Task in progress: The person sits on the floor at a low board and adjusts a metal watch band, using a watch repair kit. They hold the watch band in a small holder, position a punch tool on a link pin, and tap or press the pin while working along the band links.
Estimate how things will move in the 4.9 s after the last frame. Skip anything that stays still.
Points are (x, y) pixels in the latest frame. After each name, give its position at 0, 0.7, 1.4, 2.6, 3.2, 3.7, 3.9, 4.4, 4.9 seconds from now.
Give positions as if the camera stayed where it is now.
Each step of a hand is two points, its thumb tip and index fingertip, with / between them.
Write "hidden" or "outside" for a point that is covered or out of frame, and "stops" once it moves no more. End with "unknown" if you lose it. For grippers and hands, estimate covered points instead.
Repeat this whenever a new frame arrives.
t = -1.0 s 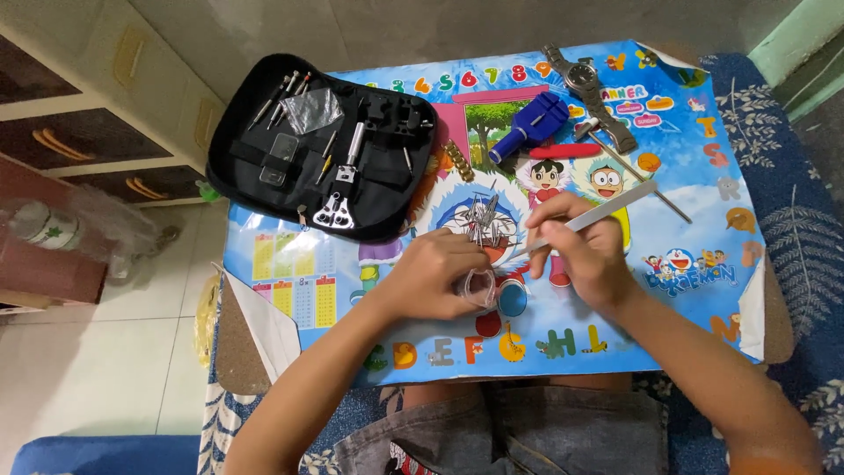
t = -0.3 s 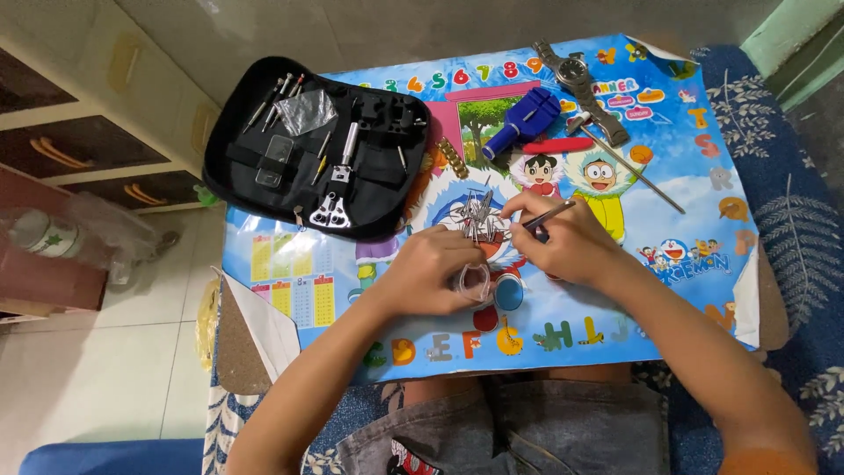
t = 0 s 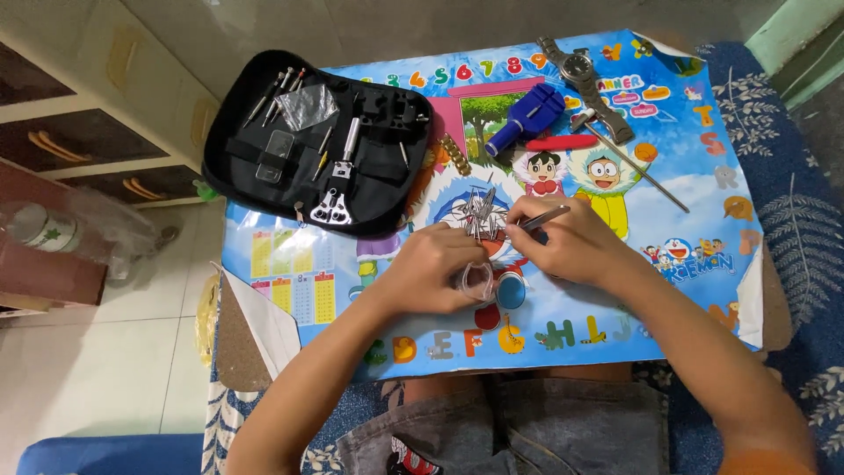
metal tweezers: (538, 219) (538, 221) (548, 218) (585, 221) (539, 213) (538, 217) (537, 216) (588, 199) (546, 245)
right hand: (509, 226)/(510, 223) (512, 234)/(517, 238) (515, 222)/(519, 232) (523, 238)/(521, 256) (511, 225)/(518, 230) (512, 223)/(517, 227) (513, 220)/(520, 225) (524, 216)/(521, 222) (490, 264)/(483, 272)

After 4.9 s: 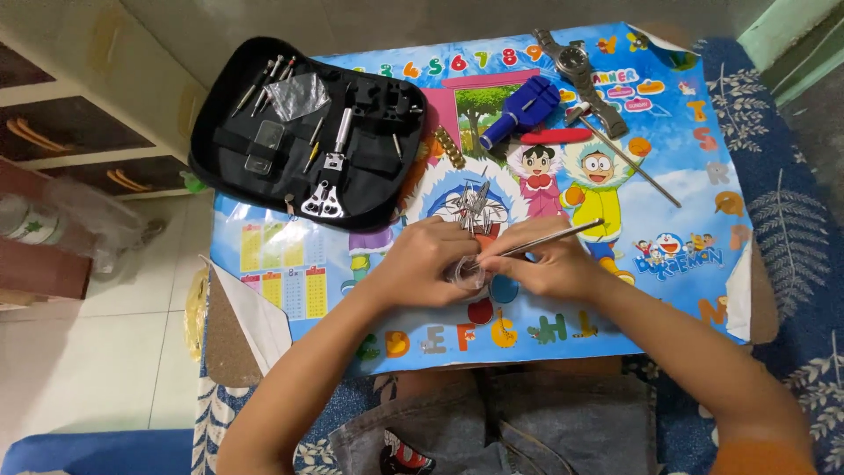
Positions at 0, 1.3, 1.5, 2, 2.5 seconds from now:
metal tweezers: (541, 240) (547, 202) (540, 200) (532, 204) (572, 220)
small clear plastic container: (467, 274) (452, 240) (452, 241) (452, 241) (458, 251)
left hand: (491, 284)/(470, 269) (474, 240)/(468, 241) (482, 243)/(470, 238) (480, 242)/(468, 238) (483, 253)/(472, 245)
right hand: (484, 259)/(477, 267) (511, 207)/(514, 211) (508, 208)/(513, 216) (505, 205)/(507, 211) (511, 230)/(500, 228)

